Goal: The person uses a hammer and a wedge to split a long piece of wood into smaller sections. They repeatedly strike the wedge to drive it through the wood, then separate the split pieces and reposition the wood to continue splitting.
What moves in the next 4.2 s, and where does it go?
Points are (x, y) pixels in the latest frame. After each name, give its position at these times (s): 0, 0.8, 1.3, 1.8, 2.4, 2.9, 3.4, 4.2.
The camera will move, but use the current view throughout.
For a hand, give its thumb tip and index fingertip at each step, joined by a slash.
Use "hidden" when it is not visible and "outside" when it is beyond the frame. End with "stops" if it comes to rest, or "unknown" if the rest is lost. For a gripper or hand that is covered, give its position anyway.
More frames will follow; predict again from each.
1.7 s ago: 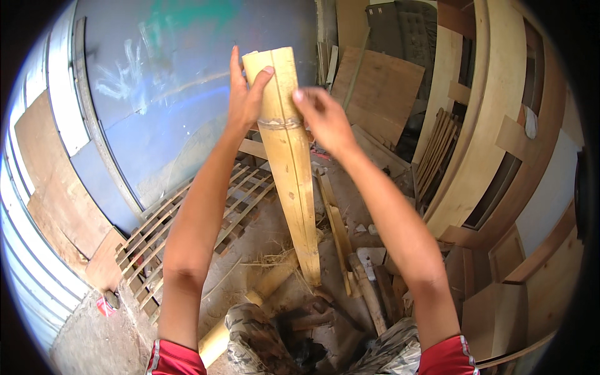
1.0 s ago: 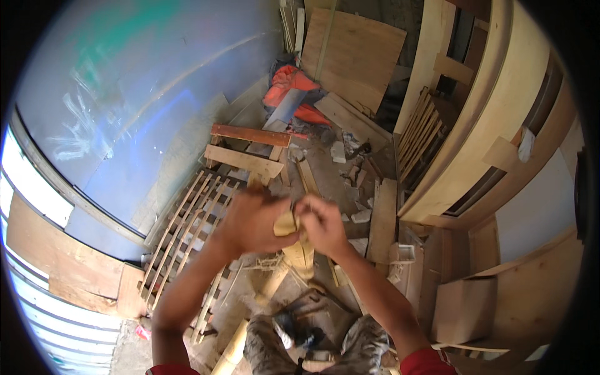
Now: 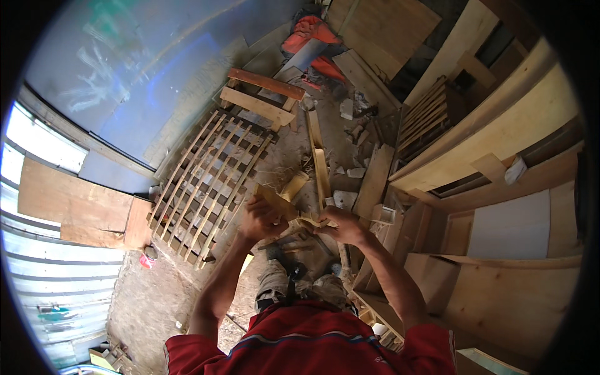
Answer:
wide bamboo half-pole: (278, 206) (254, 198) (250, 213) (237, 236) (222, 222) (217, 201) (271, 187) (288, 202)
narrow bamboo strip: (313, 224) (369, 229) (372, 218) (339, 171) (239, 153) (225, 159) stops
left hand: (279, 216)/(273, 218) (236, 189)/(228, 199) (236, 210)/(231, 212) (209, 251)/(199, 243) (203, 235)/(193, 230) (206, 211)/(191, 202) (265, 187)/(248, 169) (238, 188)/(257, 187)
right hand: (316, 233)/(320, 221) (406, 213)/(410, 217) (435, 213)/(434, 215) (437, 190)/(431, 190) (284, 159)/(279, 162) (303, 194)/(303, 197) (335, 213)/(332, 214) (340, 251)/(338, 252)

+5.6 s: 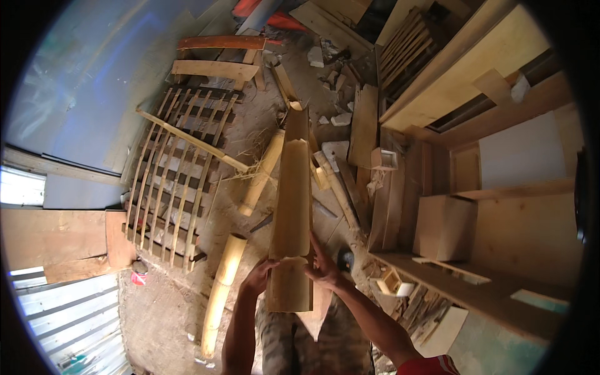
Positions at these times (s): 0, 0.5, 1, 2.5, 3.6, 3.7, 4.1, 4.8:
wide bamboo half-pole: (293, 202) (291, 188) (289, 192) (315, 227) (320, 248) (323, 244) (344, 266) (339, 245)
machete: (321, 206) (321, 206) (302, 199) (343, 247) hidden hidden (379, 227) (375, 182)
left hand: (274, 258)/(285, 250) (292, 241)/(289, 239) (285, 240)/(283, 241) (308, 292)/(309, 295) (305, 250)/(310, 247) (307, 246)/(313, 243) (338, 274)/(338, 266) (330, 225)/(314, 225)
right hand: (303, 264)/(310, 231) (322, 223)/(325, 215) (301, 194)/(302, 188) (344, 276)/(343, 274) (335, 225)/(328, 226) (338, 220)/(329, 221) (351, 245)/(343, 237) (368, 210)/(365, 213)

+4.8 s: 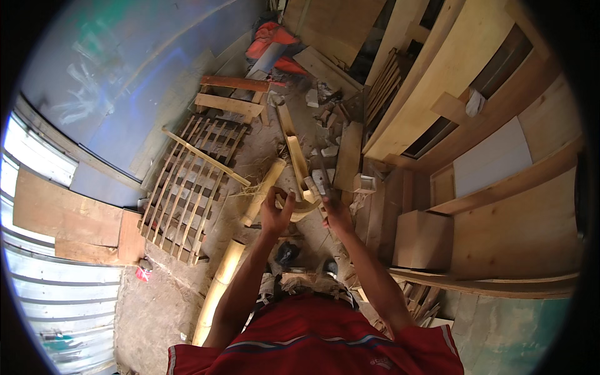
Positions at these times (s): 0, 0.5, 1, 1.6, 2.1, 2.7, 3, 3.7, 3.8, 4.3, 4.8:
wide bamboo half-pole: (298, 209) (303, 219) (299, 225) (302, 230) (305, 231) (309, 230) (312, 229) (319, 224) (319, 223) stops
machete: (323, 176) (326, 203) (308, 218) (309, 220) (306, 225) (302, 224) (304, 222) (327, 210) (326, 209) (323, 210) (325, 218)
left hand: (291, 194)/(284, 197) (292, 214)/(286, 215) (296, 229)/(291, 229) (297, 231)/(292, 231) (297, 232)/(292, 230) (298, 230)/(292, 230) (302, 231)/(296, 230) (311, 220)/(306, 220) (310, 219)/(306, 218) (308, 217)/(304, 218) (307, 213)/(302, 213)
right hand: (325, 200)/(325, 204) (333, 254)/(338, 252) (324, 269)/(331, 261) (324, 272)/(330, 263) (322, 272)/(329, 264) (321, 273)/(329, 266) (324, 270)/(332, 264) (331, 255)/(339, 257) stops

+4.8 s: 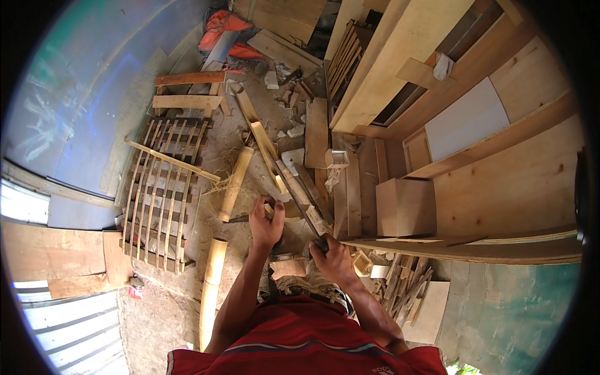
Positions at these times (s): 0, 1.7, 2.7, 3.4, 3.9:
wide bamboo half-pole: (290, 210) (281, 207) (261, 191) (291, 190) (307, 190)
machete: (299, 204) (301, 205) (274, 165) (304, 169) (318, 177)
left hand: (280, 203)/(275, 204) (329, 188)/(341, 157) (248, 128)/(233, 139) (286, 132)/(274, 143) (298, 130)/(284, 144)
right hand: (314, 245)/(321, 246) (305, 234)/(313, 231) (306, 187)/(318, 179) (330, 195)/(342, 190) (346, 198)/(362, 195)

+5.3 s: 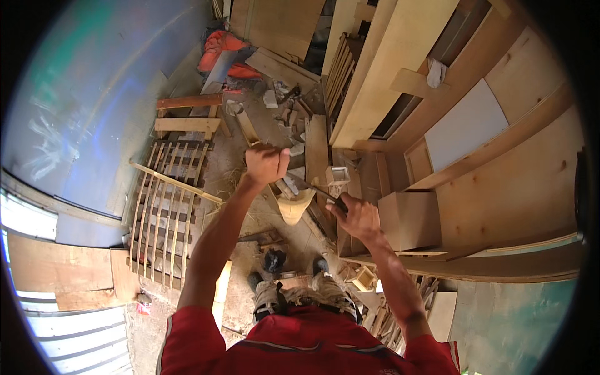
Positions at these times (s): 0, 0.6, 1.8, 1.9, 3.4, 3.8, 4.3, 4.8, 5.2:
wide bamboo half-pole: (293, 207) (298, 202) (294, 206) (294, 202) (285, 209) (299, 219) (287, 218) (261, 211) (245, 205)
machete: (306, 185) (308, 181) (300, 184) (301, 175) (290, 188) (306, 200) (297, 198) (262, 189) (246, 182)
left hand: (287, 151)/(276, 163) (289, 147)/(279, 159) (280, 146)/(270, 158) (275, 136)/(264, 150) (270, 151)/(259, 163) (287, 172)/(279, 185) (274, 169)/(266, 182) (240, 161)/(233, 173) (232, 164)/(224, 173)
right hand: (329, 208)/(345, 205) (330, 210)/(345, 206) (328, 202)/(344, 199) (327, 200)/(345, 197) (313, 209)/(327, 205) (334, 217)/(344, 208) (323, 215)/(336, 209) (286, 204)/(297, 197) (273, 195)/(285, 189)

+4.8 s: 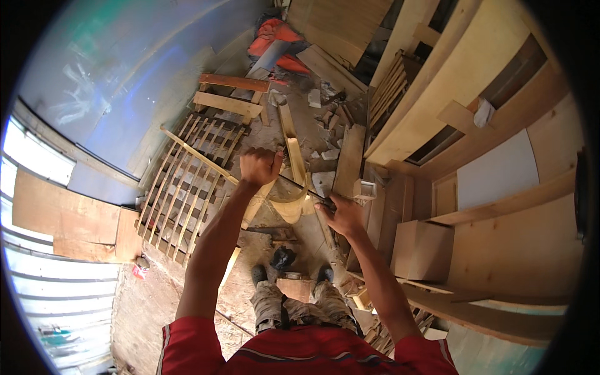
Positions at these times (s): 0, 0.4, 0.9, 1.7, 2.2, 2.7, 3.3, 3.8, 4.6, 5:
wide bamboo half-pole: (290, 207) (274, 198) (253, 180) (253, 144) (264, 142) (270, 144) (266, 134) (263, 151) (245, 125) (263, 155)
machete: (296, 186) (281, 175) (260, 155) (257, 122) (270, 124) (274, 129) (271, 119) (267, 138) (252, 96) (272, 125)
left hand: (280, 153)/(270, 163) (271, 153)/(260, 161) (243, 130)/(235, 144) (232, 97)/(229, 110) (251, 99)/(246, 107) (259, 103)/(255, 111) (256, 92)/(250, 100) (255, 113)/(249, 119) (193, 146)/(203, 146) (219, 181)/(228, 187)
right hand: (317, 206)/(328, 201) (305, 194)/(318, 190) (288, 168)/(301, 166) (285, 139)/(301, 135) (293, 145)/(307, 143) (292, 149)/(308, 148) (289, 143)/(305, 140) (286, 165)/(298, 160) (279, 136)/(298, 131) (280, 165)/(291, 163)

